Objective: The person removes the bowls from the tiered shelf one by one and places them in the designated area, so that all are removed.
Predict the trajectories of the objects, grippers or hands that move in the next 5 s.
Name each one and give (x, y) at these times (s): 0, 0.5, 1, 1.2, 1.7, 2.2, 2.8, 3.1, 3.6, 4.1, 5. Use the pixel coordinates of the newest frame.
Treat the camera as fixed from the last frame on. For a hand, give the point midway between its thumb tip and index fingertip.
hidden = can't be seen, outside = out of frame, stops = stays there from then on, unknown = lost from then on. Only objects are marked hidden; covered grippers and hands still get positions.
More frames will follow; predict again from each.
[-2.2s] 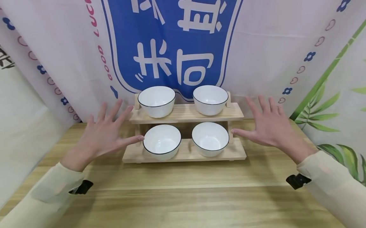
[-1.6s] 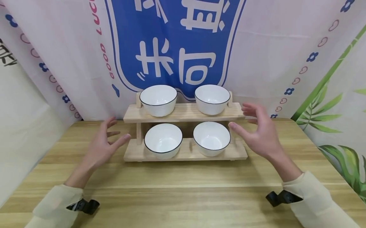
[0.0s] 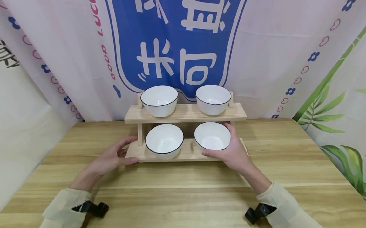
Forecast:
white bowl with black rim: (212, 138) (213, 138) (214, 138) (214, 139) (212, 139) (207, 144) (193, 157) (185, 164) (167, 176) (155, 179) (141, 184)
right hand: (209, 135) (209, 136) (210, 137) (210, 137) (208, 138) (202, 144) (188, 157) (181, 164) (164, 175) (151, 177) (139, 182)

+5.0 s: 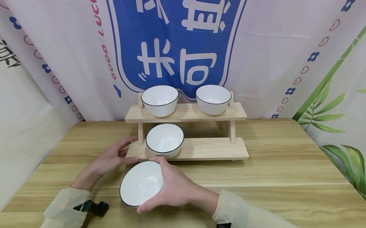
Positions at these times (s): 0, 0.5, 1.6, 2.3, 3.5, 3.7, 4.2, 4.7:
right hand: (139, 181) (134, 181) (140, 185) (141, 180) (161, 139) (165, 135) (169, 133) (167, 135)

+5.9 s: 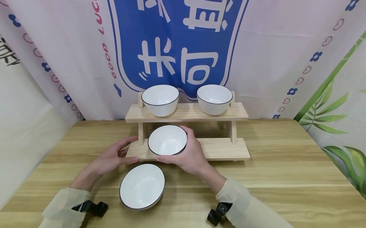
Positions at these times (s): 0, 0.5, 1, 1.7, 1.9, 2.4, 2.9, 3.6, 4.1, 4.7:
white bowl with black rim: (168, 141) (170, 146) (175, 151) (185, 166) (188, 171) (190, 180) (189, 183) stops
right hand: (165, 140) (168, 145) (172, 149) (181, 164) (184, 170) (187, 178) (186, 180) (185, 181) (184, 181) (185, 178)

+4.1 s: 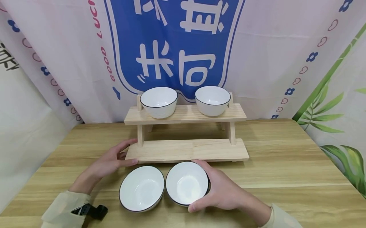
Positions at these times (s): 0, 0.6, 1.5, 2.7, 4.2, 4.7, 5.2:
right hand: (183, 183) (184, 179) (208, 141) (217, 103) (209, 95) (209, 95) (209, 98)

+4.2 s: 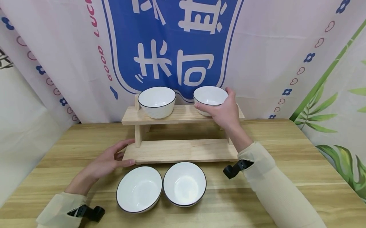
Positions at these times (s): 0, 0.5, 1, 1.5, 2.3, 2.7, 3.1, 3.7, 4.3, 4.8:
white bowl with black rim: (210, 101) (211, 101) (212, 103) (215, 106) (219, 111) (221, 114) (224, 116) (231, 135) (230, 163) (228, 177)
right hand: (208, 95) (207, 95) (208, 98) (211, 101) (216, 106) (217, 108) (219, 112) (226, 132) (225, 161) (223, 176)

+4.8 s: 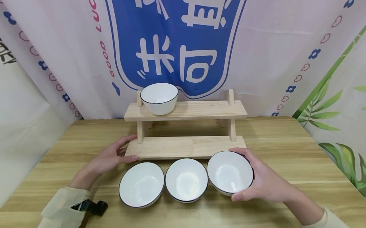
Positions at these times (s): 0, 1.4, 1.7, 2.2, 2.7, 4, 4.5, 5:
right hand: (225, 173) (227, 177) (226, 177) (229, 172) (224, 148) (191, 107) (183, 101) (177, 95)

